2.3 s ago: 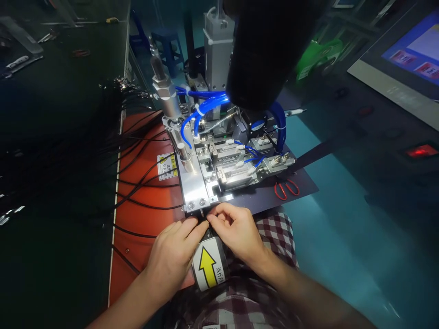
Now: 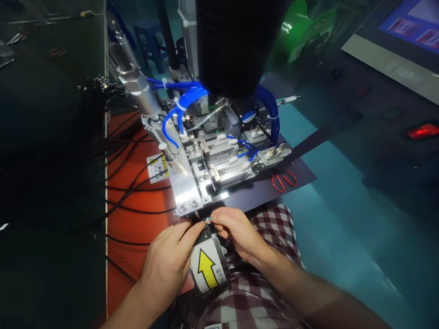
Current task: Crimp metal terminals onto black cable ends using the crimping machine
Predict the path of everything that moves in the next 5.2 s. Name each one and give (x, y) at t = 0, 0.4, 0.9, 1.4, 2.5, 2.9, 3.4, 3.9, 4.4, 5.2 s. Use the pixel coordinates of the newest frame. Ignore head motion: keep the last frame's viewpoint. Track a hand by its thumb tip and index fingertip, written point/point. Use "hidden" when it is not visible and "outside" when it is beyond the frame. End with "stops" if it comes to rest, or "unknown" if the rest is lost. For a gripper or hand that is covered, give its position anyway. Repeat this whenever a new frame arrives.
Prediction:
black cable: (134, 243) (134, 244) (132, 244) (131, 247) (126, 251) (126, 245) (129, 213) (149, 205) stops
black cable: (122, 271) (122, 271) (122, 271) (122, 271) (122, 271) (122, 271) (146, 273) (171, 275) (138, 281) (140, 266)
left hand: (193, 237)/(203, 224) (193, 237)/(204, 224) (192, 237)/(203, 225) (182, 247)/(198, 230) (156, 269)/(174, 241) (166, 267)/(168, 237) (159, 241)/(161, 215) outside (198, 294)/(205, 302) (217, 252)/(218, 262)
right hand: (213, 218)/(215, 224) (212, 219)/(214, 224) (209, 214)/(214, 221) (207, 214)/(213, 224) (205, 221)/(211, 228) (213, 216)/(213, 224) (229, 219)/(231, 227) (227, 241)/(231, 251) (221, 257)/(226, 269) (222, 243)/(228, 250)

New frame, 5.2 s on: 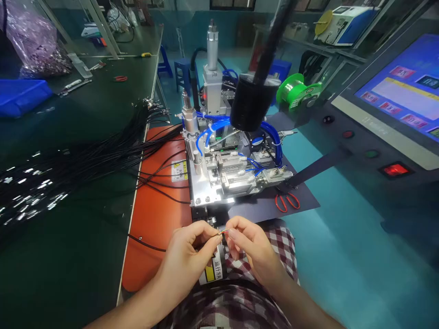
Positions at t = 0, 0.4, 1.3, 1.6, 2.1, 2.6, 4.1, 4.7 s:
black cable: (152, 247) (152, 247) (151, 249) (154, 248) (158, 241) (157, 241) (149, 254) (148, 256)
left hand: (222, 237)/(220, 246) (221, 235)/(220, 241) (218, 233)/(217, 239) (217, 239)/(219, 246) (220, 247)/(223, 256) (220, 249)/(221, 259) (220, 232)/(216, 236) (219, 237)/(216, 242)
right hand: (227, 228)/(230, 237) (221, 235)/(224, 243) (220, 236)/(221, 244) (228, 231)/(231, 240) (230, 235)/(233, 249) (225, 241)/(236, 255) (222, 235)/(225, 244) (222, 232)/(225, 239)

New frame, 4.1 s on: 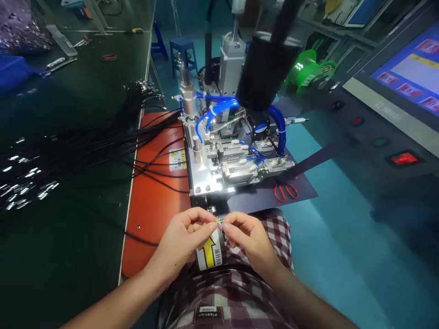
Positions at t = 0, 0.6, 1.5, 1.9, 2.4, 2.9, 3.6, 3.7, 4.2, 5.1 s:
right hand: (222, 224)/(225, 232) (222, 221)/(225, 228) (218, 222)/(221, 225) (217, 221)/(220, 225) (217, 220)/(221, 226) (216, 219)/(220, 225) (218, 221)/(222, 228) stops

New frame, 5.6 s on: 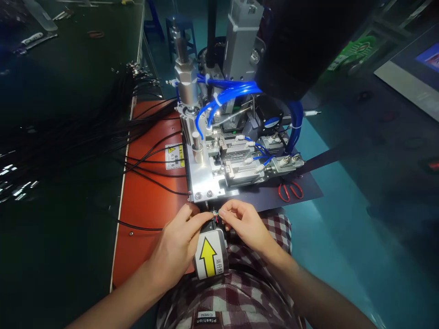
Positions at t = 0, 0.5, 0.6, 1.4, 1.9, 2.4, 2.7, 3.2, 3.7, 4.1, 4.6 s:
left hand: (202, 223)/(214, 216) (200, 224)/(213, 214) (200, 225)/(213, 213) (201, 227)/(214, 214) (200, 227)/(213, 215) (201, 227)/(212, 215) (201, 227)/(212, 214) (198, 230)/(212, 215) (195, 230)/(212, 215) (197, 226)/(212, 217) (196, 226)/(211, 217)

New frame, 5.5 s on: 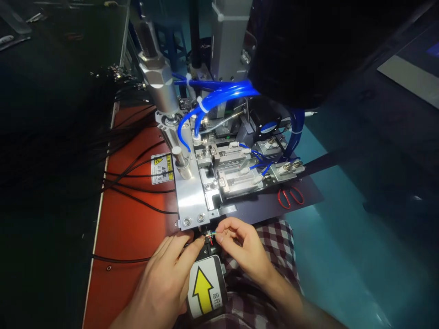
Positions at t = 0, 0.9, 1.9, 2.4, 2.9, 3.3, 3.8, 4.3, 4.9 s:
right hand: (216, 235)/(218, 237) (215, 233)/(217, 236) (207, 230)/(211, 236) (214, 229)/(216, 235) (216, 228)/(215, 235) (216, 225)/(220, 239) (216, 238)/(218, 252) (213, 228)/(217, 239) (213, 227)/(218, 238)

